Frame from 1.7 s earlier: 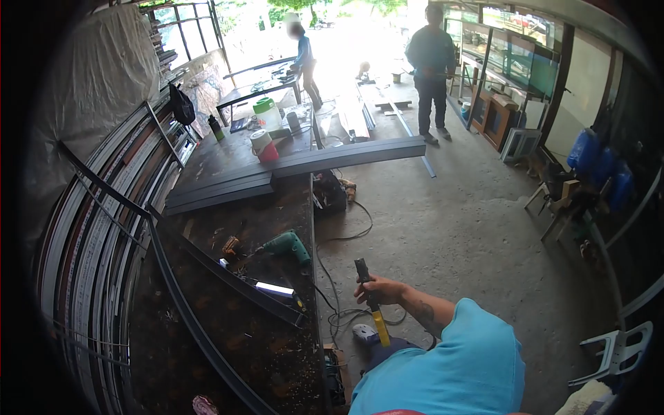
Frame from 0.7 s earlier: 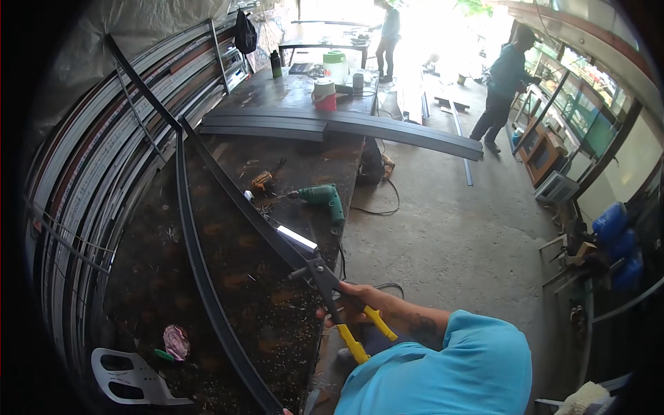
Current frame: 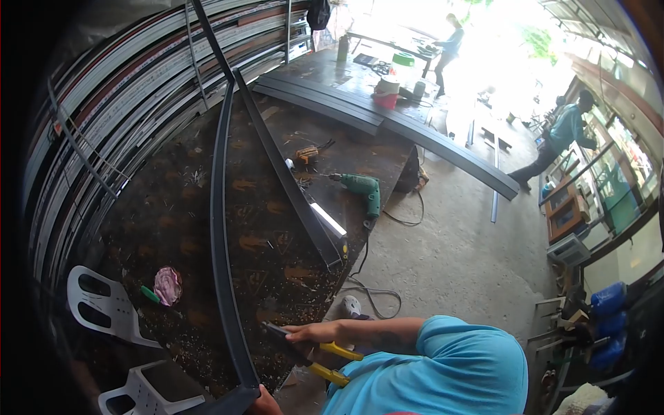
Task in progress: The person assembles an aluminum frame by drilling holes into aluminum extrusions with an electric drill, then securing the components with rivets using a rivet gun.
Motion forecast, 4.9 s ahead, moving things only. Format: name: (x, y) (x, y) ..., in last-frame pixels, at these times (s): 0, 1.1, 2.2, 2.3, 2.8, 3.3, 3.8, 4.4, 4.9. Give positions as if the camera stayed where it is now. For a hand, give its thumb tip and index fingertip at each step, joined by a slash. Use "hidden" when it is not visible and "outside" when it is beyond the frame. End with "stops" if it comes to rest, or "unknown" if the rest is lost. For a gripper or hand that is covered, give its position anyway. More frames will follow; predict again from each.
yellow-handled rivet gun: (309, 355) (273, 367) (267, 361) (269, 362) (278, 360) (281, 370) (272, 363) (276, 369) (269, 369)
dark gray aluminum frame: (220, 239) (217, 277) (224, 283) (223, 283) (220, 251) (218, 221) (216, 238) (216, 244) (213, 250)
left hand: (260, 386)/(267, 399) (255, 382)/(243, 384) (258, 383)/(244, 383) (256, 382)/(244, 384) (261, 385)/(251, 389) stops
right hand: (287, 335)/(276, 332) (256, 365)/(256, 367) (259, 368)/(249, 363) (254, 367)/(250, 363) (276, 353)/(280, 367) (288, 376)/(296, 384) (284, 363)/(268, 358) (270, 360)/(285, 373) (278, 369)/(275, 367)

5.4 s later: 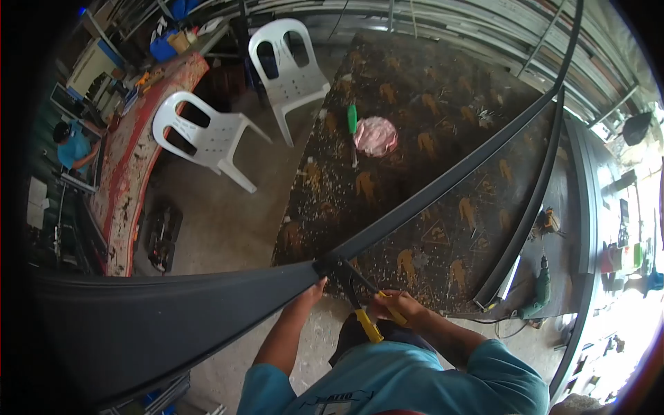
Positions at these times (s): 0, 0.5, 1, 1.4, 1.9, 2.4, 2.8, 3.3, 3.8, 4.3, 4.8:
yellow-handled rivet gun: (362, 299) (355, 301) (361, 291) (359, 300) (462, 278) (475, 401) (457, 392) (524, 353) (560, 296) (559, 277) (555, 288)
dark gray aluminum frame: (451, 178) (433, 190) (437, 187) (440, 185) (435, 192) (453, 190) (458, 192) (471, 184) (468, 179) (468, 179) (492, 161)
left hand: (327, 277)/(318, 269) (328, 275)/(316, 265) (326, 276)/(317, 266) (327, 275)/(319, 266) (326, 279)/(316, 267) (328, 282)/(316, 266) (326, 285)/(316, 270) (318, 283)/(309, 260) (319, 327)/(283, 315) (309, 280)/(267, 286) (287, 216)/(278, 215)
right hand: (379, 293)/(369, 293) (354, 318)/(354, 321) (380, 298)/(376, 280) (374, 297)/(352, 319) (445, 308)/(442, 307) (492, 398)/(490, 397) (471, 389)/(470, 388) (520, 353)/(522, 352) (554, 275)/(552, 280) (544, 249)/(550, 253) (537, 305)/(543, 316)

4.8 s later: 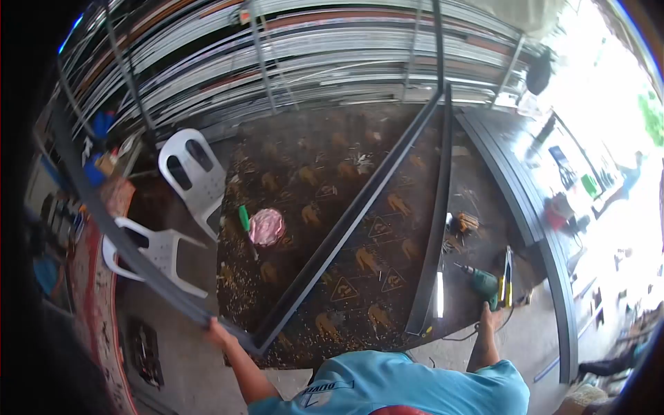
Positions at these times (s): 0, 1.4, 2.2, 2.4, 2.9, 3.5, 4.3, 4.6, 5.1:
green electric drill: (485, 283) (424, 255) (287, 312) (288, 311) (285, 312) (281, 316) (271, 325) (267, 326) (266, 328)
dark gray aluminum frame: (355, 213) (338, 240) (312, 268) (313, 268) (312, 271) (310, 278) (301, 281) (298, 280) (294, 280)
left hand: (213, 316)/(209, 317) (250, 351)/(243, 345) (243, 346)/(237, 345) (244, 346)/(237, 344) (246, 348)/(237, 346) (245, 348)/(236, 344) (239, 346)/(231, 340) stops
right hand: (487, 302)/(501, 307) (441, 273)/(429, 261) (299, 314)/(297, 314) (298, 314)/(296, 314) (297, 316)/(294, 313) (294, 319)/(290, 313) (287, 329)/(276, 311) (282, 331)/(270, 312) (280, 334)/(267, 314)

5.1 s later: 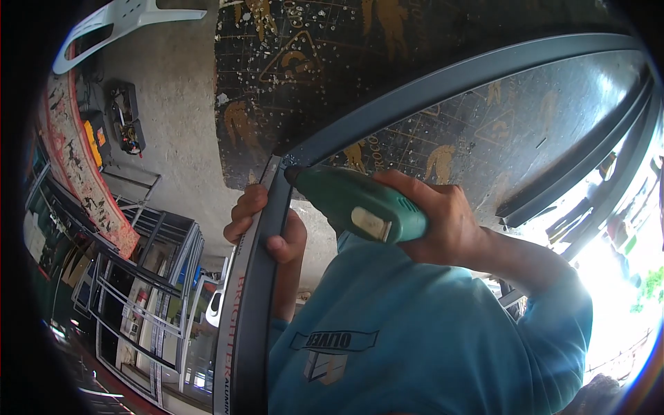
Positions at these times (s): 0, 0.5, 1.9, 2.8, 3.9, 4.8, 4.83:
yellow-handled rivet gun: (570, 218) (570, 218) (570, 218) (570, 223) (569, 209) (588, 241) (589, 246)
green electric drill: (360, 205) (404, 173) (566, 213) stops
dark gray aluminum frame: (456, 77) (471, 83) (575, 64) (602, 78) (616, 166) (622, 213) (621, 217)
left hand: (269, 237)/(246, 215) (269, 236)/(246, 216) (299, 173)/(266, 153) (306, 184)/(250, 176) (363, 249)/(331, 260) (165, 361)/(125, 340) (169, 364)/(129, 343)
right hand: (393, 232)/(379, 175) (442, 221)/(436, 185) (564, 231)/(558, 222) (587, 234)/(589, 231) (575, 235)/(571, 235) (583, 276)/(581, 269) (584, 285)/(583, 277)

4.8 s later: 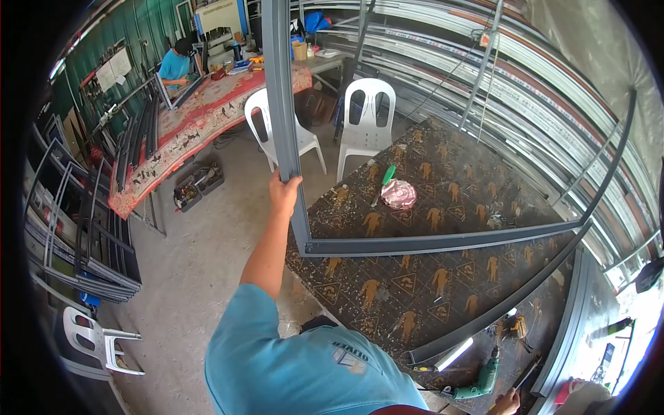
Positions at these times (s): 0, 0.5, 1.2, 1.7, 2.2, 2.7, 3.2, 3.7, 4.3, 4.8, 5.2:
yellow-handled rivet gun: (519, 384) (409, 321) (380, 322) (380, 322) (380, 322) (380, 322) (380, 322) (378, 320) (359, 313) (361, 334) (359, 338)
dark gray aluminum frame: (446, 243) (429, 234) (411, 237) (439, 248) (438, 247) (438, 250) (440, 251) (439, 251) (430, 246) stops
left hand: (299, 179)/(293, 169) (296, 195)/(294, 187) (300, 209)/(300, 198) (297, 207)/(295, 193) stops
right hand: (516, 387)/(514, 388) (393, 330)/(400, 330) (381, 278)/(385, 273) (376, 276)/(380, 274) (373, 279)/(378, 274) (372, 280)/(379, 273) (366, 278)/(370, 277) (345, 315)/(363, 297) (346, 303)/(361, 289) (344, 328)/(367, 326) (355, 318)/(371, 314)

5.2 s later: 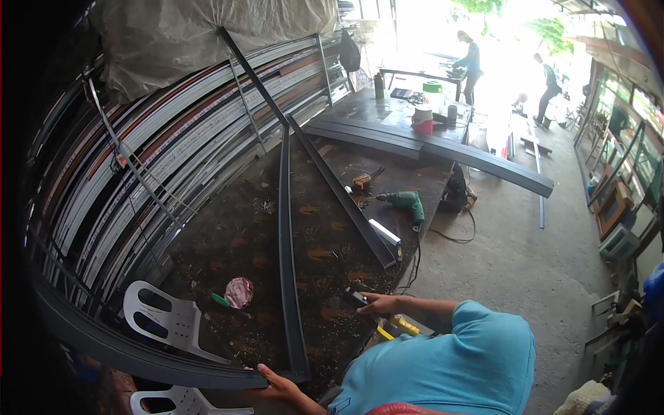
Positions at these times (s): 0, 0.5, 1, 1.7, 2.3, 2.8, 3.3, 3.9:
yellow-handled rivet gun: (380, 313) (357, 292) (345, 305) (327, 322) (325, 336) (334, 351) (327, 357) (327, 358)
dark gray aluminum frame: (286, 257) (290, 245) (287, 244) (284, 244) (285, 249) (282, 273) stops
right hand: (357, 311)/(351, 301) (341, 278)/(335, 269) unknown

